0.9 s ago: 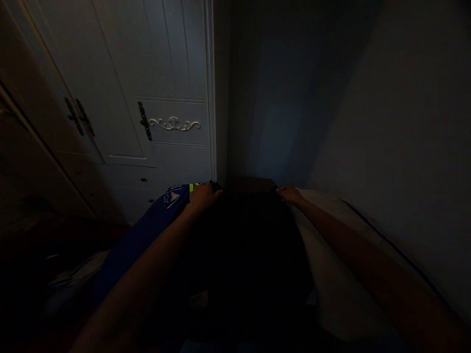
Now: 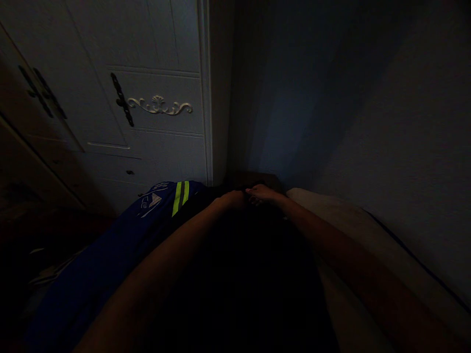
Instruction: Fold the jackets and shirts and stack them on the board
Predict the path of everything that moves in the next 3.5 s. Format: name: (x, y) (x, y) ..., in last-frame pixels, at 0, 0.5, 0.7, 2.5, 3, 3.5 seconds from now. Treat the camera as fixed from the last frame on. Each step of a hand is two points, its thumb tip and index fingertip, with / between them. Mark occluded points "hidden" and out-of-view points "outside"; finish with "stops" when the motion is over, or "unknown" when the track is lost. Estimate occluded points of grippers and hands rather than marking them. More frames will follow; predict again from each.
black jacket with white sleeve stripes: (239, 270) (230, 301) (225, 308) stops
left hand: (245, 204)/(245, 204) (238, 253)/(235, 237) (222, 335)/(232, 309) outside outside outside
right hand: (249, 188)/(250, 194) (246, 230)/(243, 221) (242, 253)/(238, 235) outside outside outside

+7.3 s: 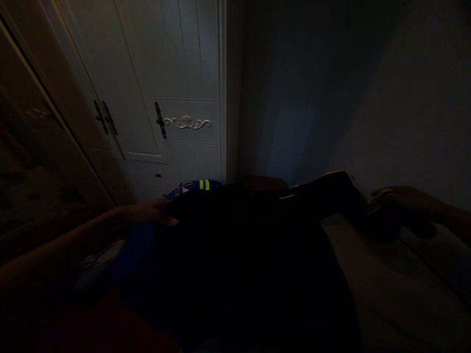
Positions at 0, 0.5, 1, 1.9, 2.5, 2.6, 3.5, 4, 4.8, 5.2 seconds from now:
black jacket with white sleeve stripes: (250, 257) (264, 265) (257, 253) (252, 246) (261, 254) (261, 256) (259, 266) (261, 261) (261, 251) (262, 253)
left hand: (176, 229)/(183, 223) (184, 156)/(186, 157) unknown
right hand: (377, 194)/(373, 201) (366, 208)/(360, 201) (280, 183)/(278, 183) (251, 185)/(253, 188) (260, 231)/(256, 229) (262, 249)/(256, 246) (261, 281)/(255, 281) (256, 198)/(263, 196) (264, 182)/(265, 188) (248, 190)/(245, 190)

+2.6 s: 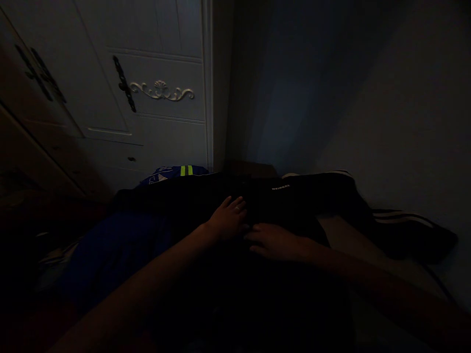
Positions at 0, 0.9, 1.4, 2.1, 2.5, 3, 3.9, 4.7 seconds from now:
black jacket with white sleeve stripes: (252, 255) (249, 269) (250, 258) (250, 246) (251, 247) (247, 251) (246, 252) (246, 264)
left hand: (246, 224)/(245, 212) (239, 239)/(246, 242) (240, 205)/(241, 198) (244, 205)/(241, 196) (234, 201)/(238, 197) (252, 219)/(252, 205) (253, 219)/(252, 204) (169, 214)/(170, 204)
right hand: (253, 248)/(246, 244) (252, 290)/(244, 289) (247, 188)/(254, 186) (255, 170)/(256, 177) (237, 179)/(234, 178) (300, 187)/(305, 184) unknown

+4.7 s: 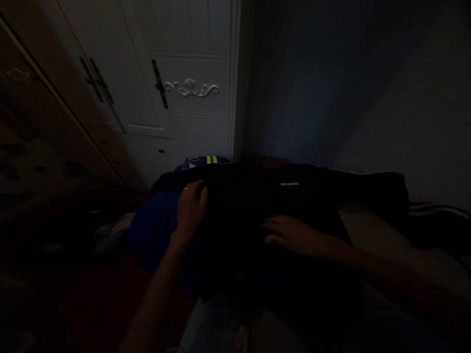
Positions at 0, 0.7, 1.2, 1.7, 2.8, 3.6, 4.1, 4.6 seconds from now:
left hand: (205, 190)/(204, 183) (205, 273)/(194, 271) unknown
right hand: (265, 243)/(258, 226) (222, 221)/(216, 208) (222, 221)/(217, 208) (221, 221)/(216, 209) (229, 205)/(230, 187) (319, 277)/(320, 257) (333, 325)/(341, 319) (346, 333)/(345, 334)

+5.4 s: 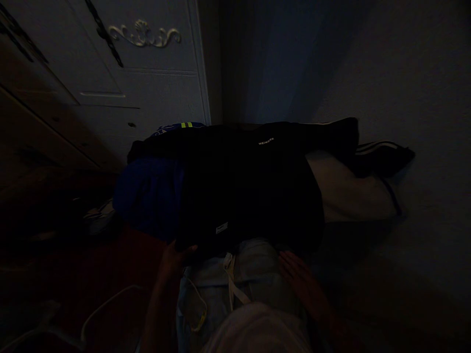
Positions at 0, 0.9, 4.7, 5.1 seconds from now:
left hand: (197, 245)/(190, 241) (249, 247)/(246, 248) (268, 271)/(267, 248) (274, 277)/(277, 274)
right hand: (295, 265)/(288, 254) (273, 247)/(259, 247) (257, 265)/(256, 275) (266, 253)/(261, 254)

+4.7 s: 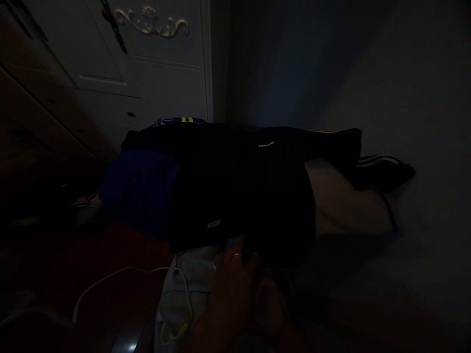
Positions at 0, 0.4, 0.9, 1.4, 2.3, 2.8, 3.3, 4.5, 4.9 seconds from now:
left hand: (257, 282)/(257, 256) (262, 289)/(265, 285) (238, 242)/(237, 244) (239, 236)/(236, 238) (238, 250)/(235, 254) (238, 255)/(231, 261) (242, 252)/(233, 260) (243, 247)/(237, 265) (244, 250)/(239, 267)
right hand: (246, 273)/(243, 284) (256, 262)/(251, 262) (260, 263)/(260, 262) (262, 266)/(258, 263) (259, 263)/(263, 256) (257, 257)/(265, 251) (254, 258)/(263, 248) (256, 249)/(259, 242) (256, 248)/(260, 242)

